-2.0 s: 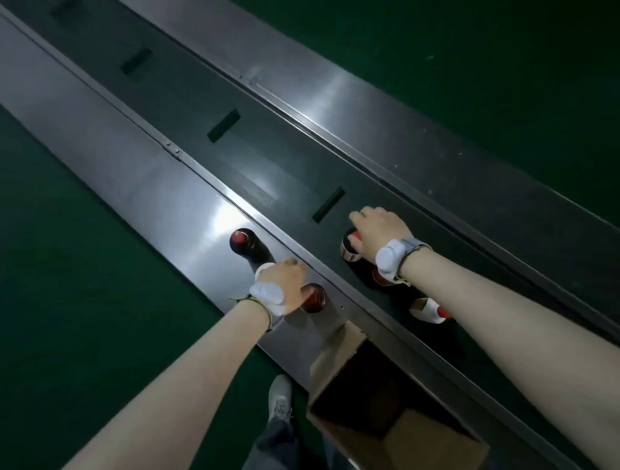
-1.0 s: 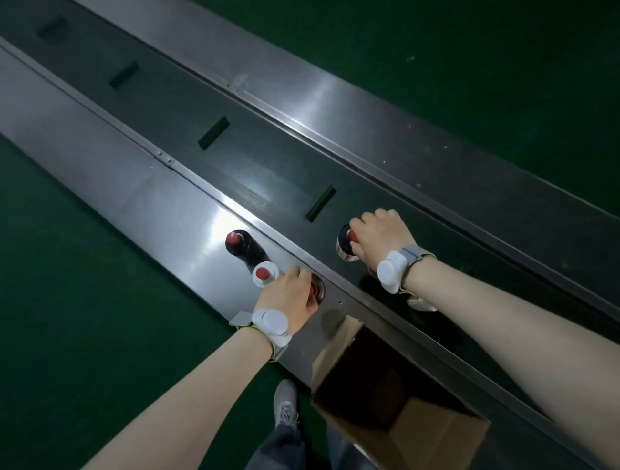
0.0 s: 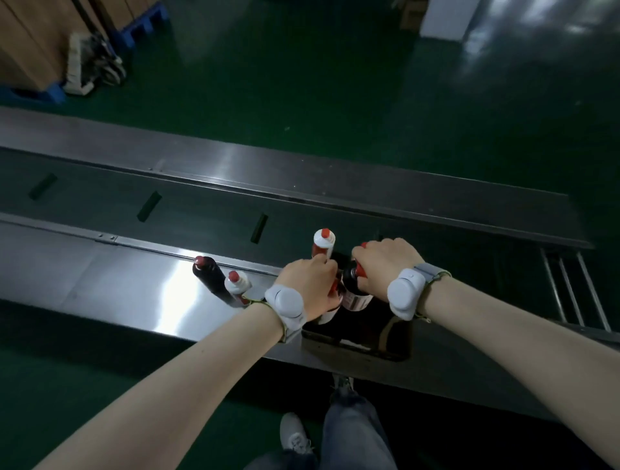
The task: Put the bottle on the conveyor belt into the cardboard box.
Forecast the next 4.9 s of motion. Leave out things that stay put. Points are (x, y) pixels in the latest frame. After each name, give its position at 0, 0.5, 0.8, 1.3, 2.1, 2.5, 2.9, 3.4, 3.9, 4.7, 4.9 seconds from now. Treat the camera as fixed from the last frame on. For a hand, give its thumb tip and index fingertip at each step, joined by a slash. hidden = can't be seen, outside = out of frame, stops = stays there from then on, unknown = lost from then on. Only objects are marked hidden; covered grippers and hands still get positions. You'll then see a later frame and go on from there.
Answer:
dark bottle with dark red cap: (330, 302) (343, 313) (341, 314) hidden hidden (324, 327) stops
dark bottle with red cap and label: (356, 285) (364, 314) hidden hidden hidden (349, 330) stops
white round bottle with red cap: (239, 285) (239, 285) (239, 285) (239, 285) (239, 285) (239, 285) (241, 285) (244, 284) (244, 285) (266, 247) (296, 236)
wide white bottle with red label: (324, 244) (324, 244) (324, 244) (324, 244) (324, 244) (324, 244) (318, 240) (317, 249) (318, 251) (329, 228) (349, 236)
left hand: (337, 286)/(325, 281) (346, 301)/(338, 296) (337, 311)/(333, 301) (329, 312)/(334, 305) (328, 309)/(330, 311) (321, 269)/(323, 269) (273, 242)/(268, 243) (232, 280)/(229, 270) (233, 282)/(227, 274) (268, 231)/(258, 229) (300, 212)/(286, 210)
right hand: (356, 272)/(364, 265) (366, 304)/(369, 301) (365, 312)/(362, 311) (355, 319)/(351, 317) (350, 318)/(350, 323) (334, 272)/(336, 275) (320, 223)/(327, 222) (329, 239)/(323, 227) (325, 242)/(325, 232) (337, 208)/(342, 204) (351, 213)/(362, 208)

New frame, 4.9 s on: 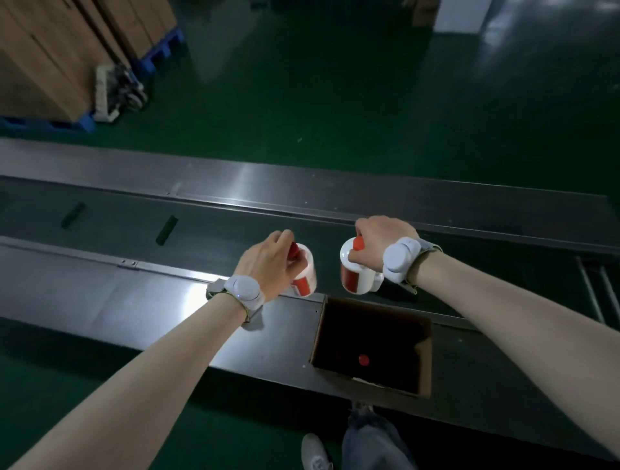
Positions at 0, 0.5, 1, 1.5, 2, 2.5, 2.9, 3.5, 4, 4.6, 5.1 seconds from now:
white round bottle with red cap: (301, 270) (348, 310) (351, 321) (346, 323) (341, 325) stops
wide white bottle with red label: (356, 266) (383, 315) (366, 324) (365, 328) (364, 331) stops
tall black bottle with red cap: (220, 298) (220, 298) (220, 298) (220, 298) (220, 298) (220, 298) (220, 298) (230, 298) (227, 298) (289, 275) (307, 266)
left hand: (302, 251)/(288, 248) (360, 289)/(342, 284) (352, 307)/(349, 301) (340, 322)/(340, 328) (339, 323)/(341, 324) (312, 282)/(309, 288) (261, 263)/(256, 263) (223, 286)/(218, 280) (213, 300)/(211, 289) (294, 266)/(282, 264) (312, 260)/(300, 258)
right hand: (355, 248)/(366, 243) (385, 296)/(395, 296) (377, 314)/(377, 317) (366, 326)/(364, 331) (367, 327)/(363, 330) (329, 284)/(333, 288) (299, 261)/(304, 260) (311, 256)/(317, 253) (311, 264)/(315, 261) (378, 268)/(380, 268) (378, 265)/(380, 265)

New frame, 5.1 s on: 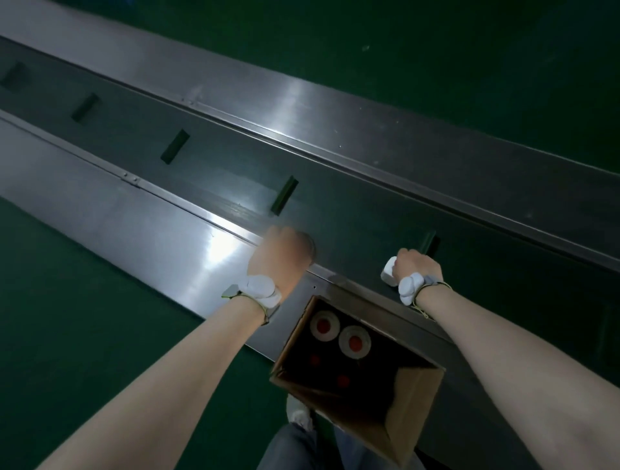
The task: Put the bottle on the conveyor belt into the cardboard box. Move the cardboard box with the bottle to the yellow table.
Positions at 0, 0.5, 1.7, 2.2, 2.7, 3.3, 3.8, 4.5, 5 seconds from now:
tall black bottle with red cap: (304, 248) (298, 286) (390, 414) (386, 416) (383, 417) (383, 417) (383, 417) (383, 417) hidden
small white square bottle: (390, 271) (386, 264) (391, 402) (395, 397) (398, 393) stops
open cardboard box: (357, 376) (357, 376) (357, 376) (357, 376) (357, 376) (353, 375) (368, 383) outside outside
left hand: (305, 250)/(292, 242) (293, 294)/(272, 281) (385, 416)/(375, 407) (381, 392)/(375, 385) (367, 368)/(365, 369) (308, 336)/(287, 292) (313, 336)/(305, 343) outside outside
right hand: (402, 265)/(405, 265) (392, 260)/(408, 253) (426, 436)/(412, 421) unknown

